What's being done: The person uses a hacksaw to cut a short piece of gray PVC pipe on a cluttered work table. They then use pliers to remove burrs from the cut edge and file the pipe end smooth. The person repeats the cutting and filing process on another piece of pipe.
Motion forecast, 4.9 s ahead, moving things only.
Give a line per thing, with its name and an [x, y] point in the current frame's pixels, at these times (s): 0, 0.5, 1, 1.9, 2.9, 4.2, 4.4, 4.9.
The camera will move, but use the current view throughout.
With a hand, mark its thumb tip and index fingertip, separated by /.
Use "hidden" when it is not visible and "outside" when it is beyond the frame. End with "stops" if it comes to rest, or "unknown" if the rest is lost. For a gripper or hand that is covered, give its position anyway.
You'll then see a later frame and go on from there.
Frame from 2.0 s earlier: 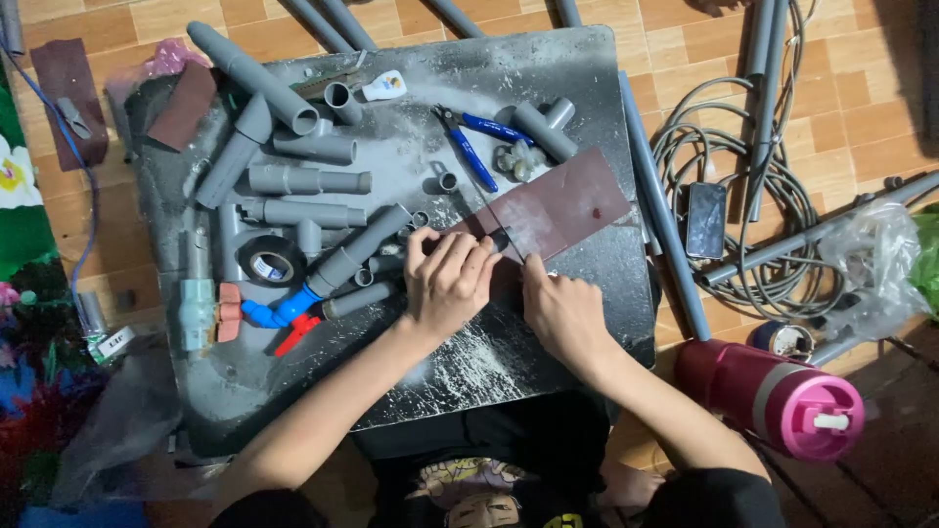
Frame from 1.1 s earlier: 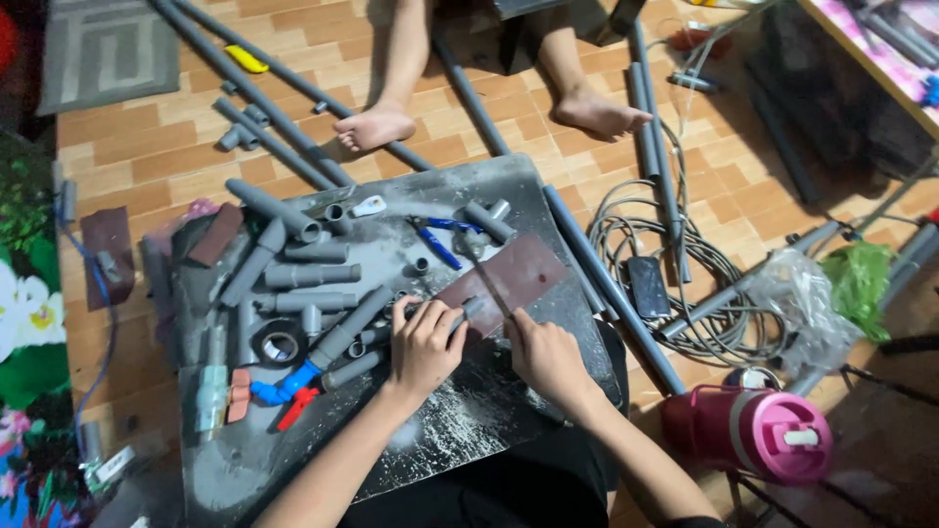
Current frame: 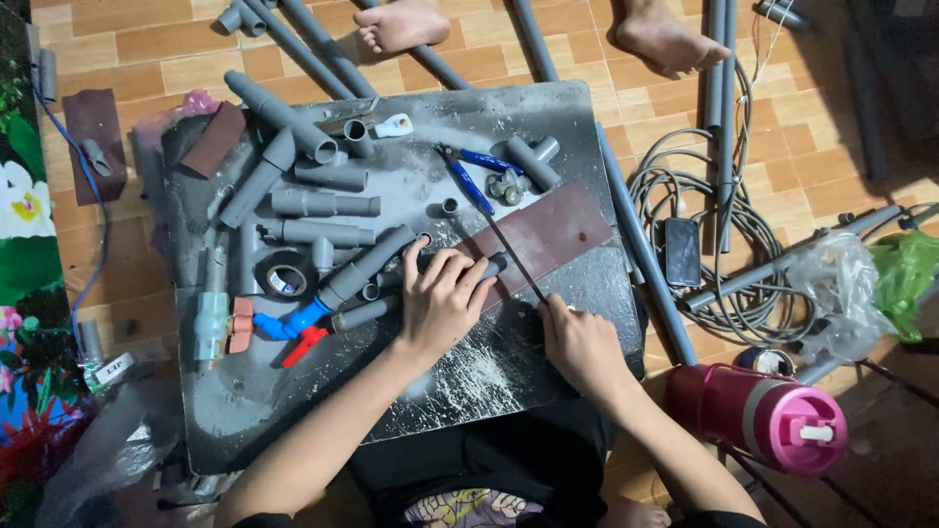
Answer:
hacksaw blade: [518, 264] [530, 295] [516, 276] [502, 258] [511, 267] [523, 290] [507, 263] [574, 315]
right hand: [543, 311]/[555, 318] [546, 326]/[558, 331] [538, 309]/[545, 311] [526, 310]/[534, 297] [530, 310]/[537, 305] [548, 326]/[551, 327] [538, 308]/[542, 305] [587, 351]/[588, 363]

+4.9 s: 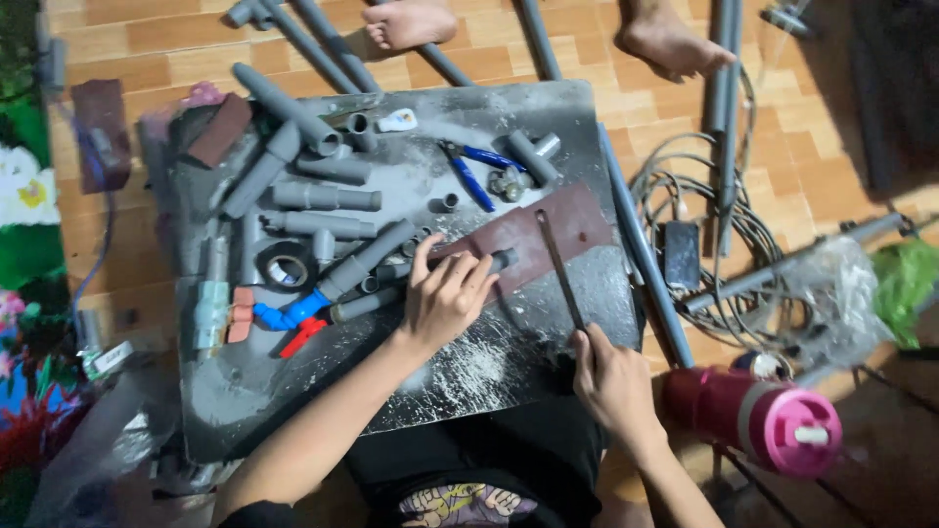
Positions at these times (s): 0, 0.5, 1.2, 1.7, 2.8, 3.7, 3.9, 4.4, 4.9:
hacksaw blade: [569, 301] [549, 302] [533, 298] [531, 295] [506, 251] [690, 329] [643, 296] [534, 278] [523, 284]
right hand: [582, 336]/[583, 348] [560, 329]/[568, 333] [556, 341]/[531, 296] [559, 340]/[542, 293] [540, 303]/[506, 260] [691, 335]/[703, 306] [633, 323]/[649, 274] [546, 309]/[534, 270] [553, 319]/[525, 287]

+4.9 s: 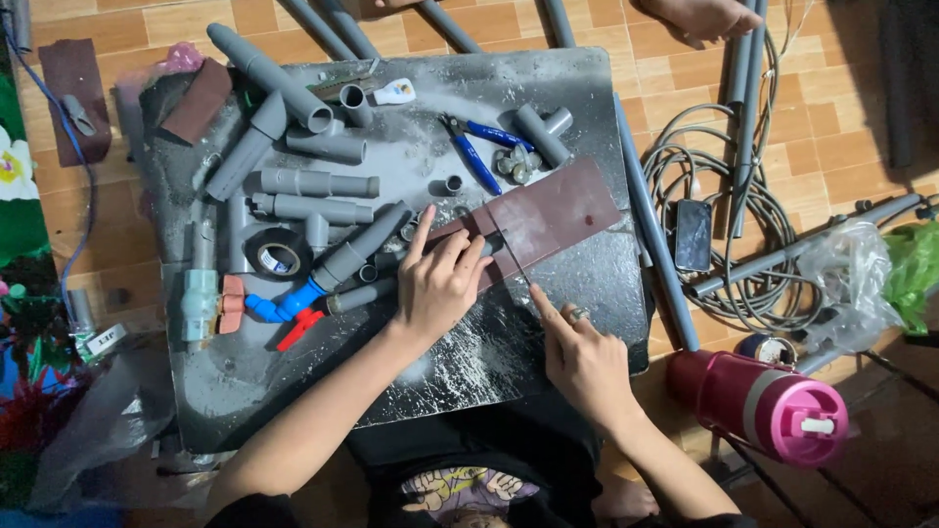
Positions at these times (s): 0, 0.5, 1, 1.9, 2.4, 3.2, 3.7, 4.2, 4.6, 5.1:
hacksaw blade: [525, 280] [518, 274] [521, 280] [492, 231] [494, 224] [502, 249] [486, 226] [519, 283] [508, 276] [494, 239]
right hand: [555, 318]/[528, 284] [546, 319]/[516, 281] [553, 327]/[519, 286] [526, 284]/[495, 246] [531, 295]/[508, 253] [539, 308]/[512, 260] [523, 295]/[500, 247] [550, 330]/[522, 289] [536, 324]/[510, 285] [524, 295]/[499, 257]

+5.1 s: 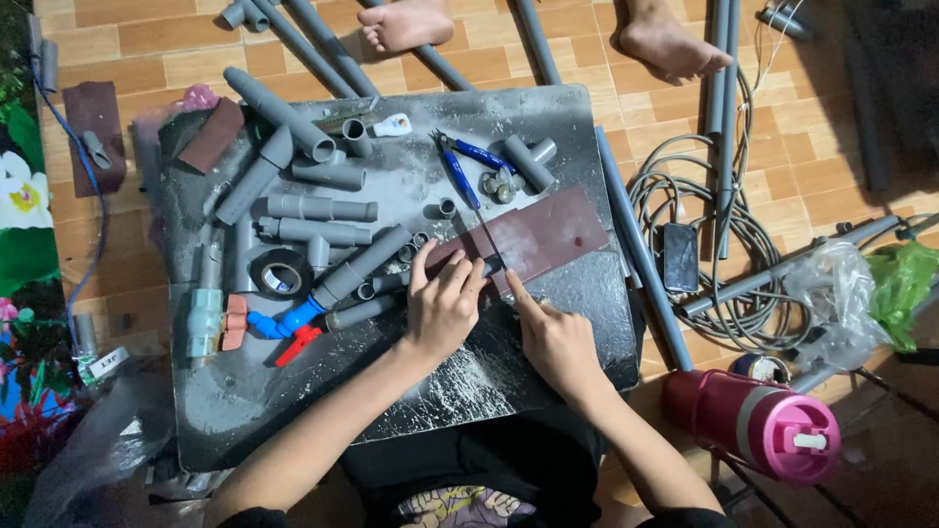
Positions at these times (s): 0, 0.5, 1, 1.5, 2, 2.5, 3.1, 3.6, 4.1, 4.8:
hacksaw blade: [497, 254] [499, 252] [514, 287] [515, 279] [494, 243] [498, 254] [497, 279] [502, 264] [528, 216] [485, 232]
short gray PVC pipe: [478, 270] [482, 277] [480, 271] [481, 268] [482, 272] [483, 279] [482, 286] [483, 287] [482, 272] [447, 269]
long maroon sandpaper sheet: [531, 241] [531, 253] [534, 265] stops
left hand: [484, 272]/[481, 262] [478, 273]/[486, 265] [484, 272]/[482, 262] [485, 269]/[483, 261] [484, 272]/[485, 265] [486, 281]/[487, 269] [488, 290]/[484, 276] [490, 290]/[481, 275] [480, 274]/[475, 262] [447, 265]/[452, 245]
right hand: [527, 306]/[502, 271] [526, 307]/[501, 272] [544, 340]/[516, 297] [546, 325]/[513, 288] [531, 303]/[503, 267] [525, 308]/[502, 269] [521, 320]/[508, 277] [524, 321]/[513, 278] [541, 264]/[537, 232] [502, 243]/[495, 228]

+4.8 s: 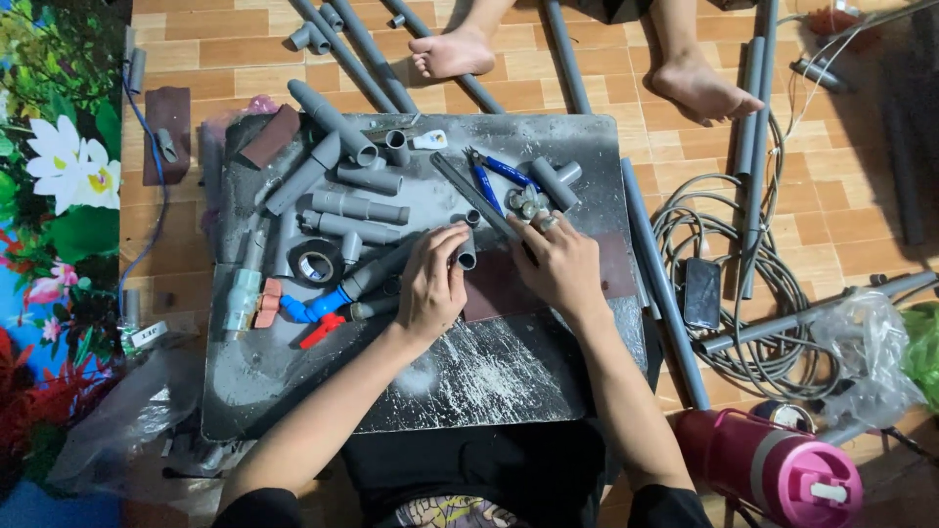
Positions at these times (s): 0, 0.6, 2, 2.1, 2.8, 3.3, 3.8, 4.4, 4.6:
short gray PVC pipe: [464, 254] [479, 238] [480, 244] [481, 244] [486, 244] [483, 238] [484, 247] stops
left hand: [464, 250]/[470, 232] [470, 241]/[476, 223] [472, 249]/[484, 230] [473, 250]/[482, 231] [479, 253]/[486, 233] [472, 248]/[482, 231] [471, 249]/[494, 241] [466, 248]/[485, 241] [468, 246]/[485, 241]
right hand: [517, 238]/[512, 223] [481, 253]/[491, 238] [499, 254]/[503, 247] [498, 255]/[502, 246] [501, 250]/[505, 241] [549, 209]/[534, 234] [505, 237]/[503, 248] [485, 262]/[499, 238] [491, 252]/[499, 250]

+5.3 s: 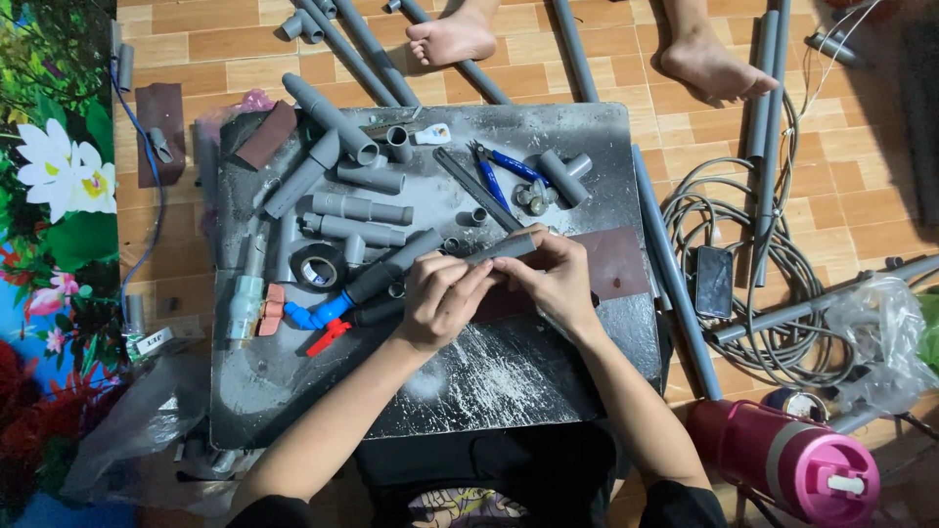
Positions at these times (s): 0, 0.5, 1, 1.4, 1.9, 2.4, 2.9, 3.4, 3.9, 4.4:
left hand: [487, 268]/[491, 260] [498, 269]/[488, 252] [481, 258]/[481, 249] [479, 255]/[482, 251] [475, 256]/[483, 252] [479, 257]/[484, 254] [478, 254]/[484, 259] [474, 253]/[482, 255] [480, 253]/[495, 253] [486, 254]/[492, 252]
right hand: [494, 261]/[506, 257] [528, 243]/[524, 277] [492, 270]/[510, 242] [525, 244]/[513, 260] [483, 263]/[509, 250] [536, 229]/[518, 248] [526, 240]/[515, 253] [528, 236]/[524, 233] [521, 243]/[525, 240] [539, 235]/[541, 236]

